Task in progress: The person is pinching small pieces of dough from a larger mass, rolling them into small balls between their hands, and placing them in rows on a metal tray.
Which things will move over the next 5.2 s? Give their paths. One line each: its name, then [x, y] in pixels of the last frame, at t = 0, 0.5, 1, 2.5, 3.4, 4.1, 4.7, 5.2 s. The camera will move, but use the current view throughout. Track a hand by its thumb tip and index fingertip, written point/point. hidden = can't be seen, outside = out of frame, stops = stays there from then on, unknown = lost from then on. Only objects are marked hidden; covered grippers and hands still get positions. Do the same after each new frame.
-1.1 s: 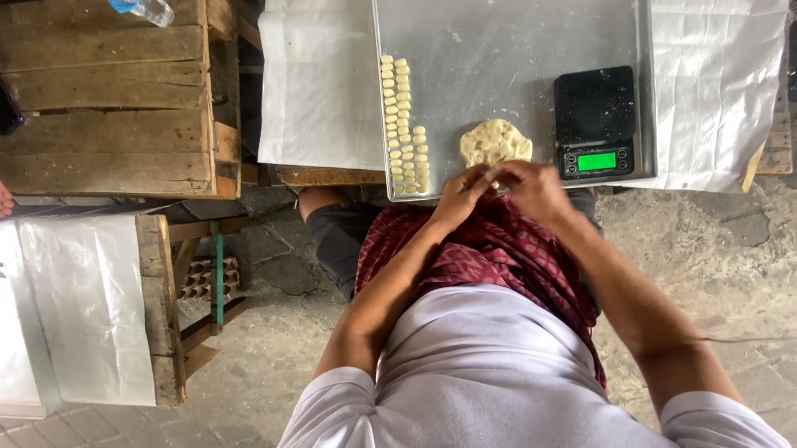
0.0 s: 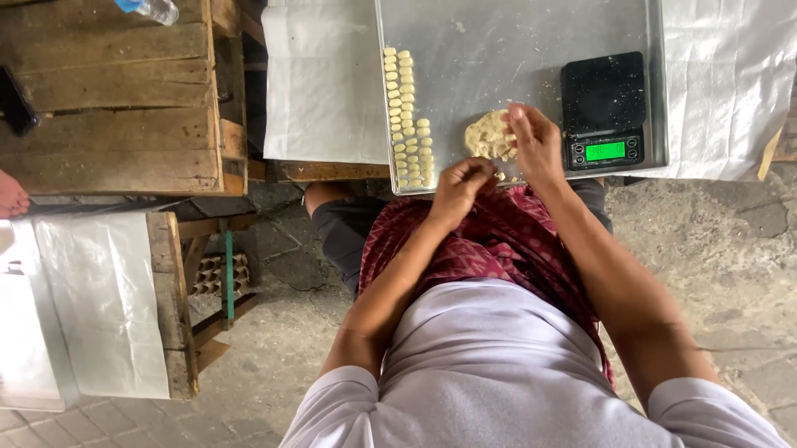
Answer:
left hand: [492, 171]/[493, 163] [472, 161]/[487, 129] [471, 162]/[504, 110] [464, 189]/[528, 144] [450, 203]/[498, 122] [437, 231]/[460, 139] [466, 227]/[483, 167] [466, 139]/[535, 131]
right hand: [515, 109]/[506, 108] [489, 143]/[483, 95] [510, 141]/[541, 67] [464, 221]/[480, 138] [453, 237]/[477, 160] [460, 240]/[472, 148] [465, 237]/[476, 151] [467, 197]/[495, 114]

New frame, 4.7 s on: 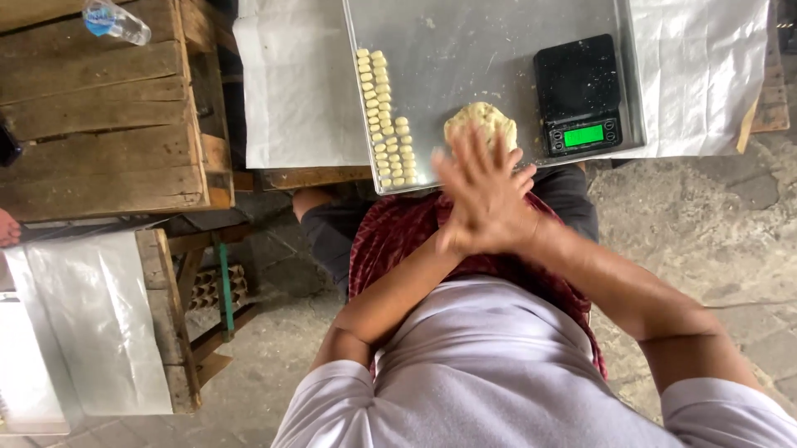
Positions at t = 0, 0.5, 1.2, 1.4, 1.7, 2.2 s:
left hand: [443, 219]/[456, 158] [435, 132]/[504, 118] [417, 215]/[441, 121] [416, 143]/[476, 103] [406, 202]/[436, 109] [415, 169]/[481, 129]
right hand: [445, 230]/[447, 143] [444, 189]/[464, 105] [437, 212]/[458, 125] [422, 248]/[431, 150] [431, 216]/[445, 122] [413, 240]/[423, 144]

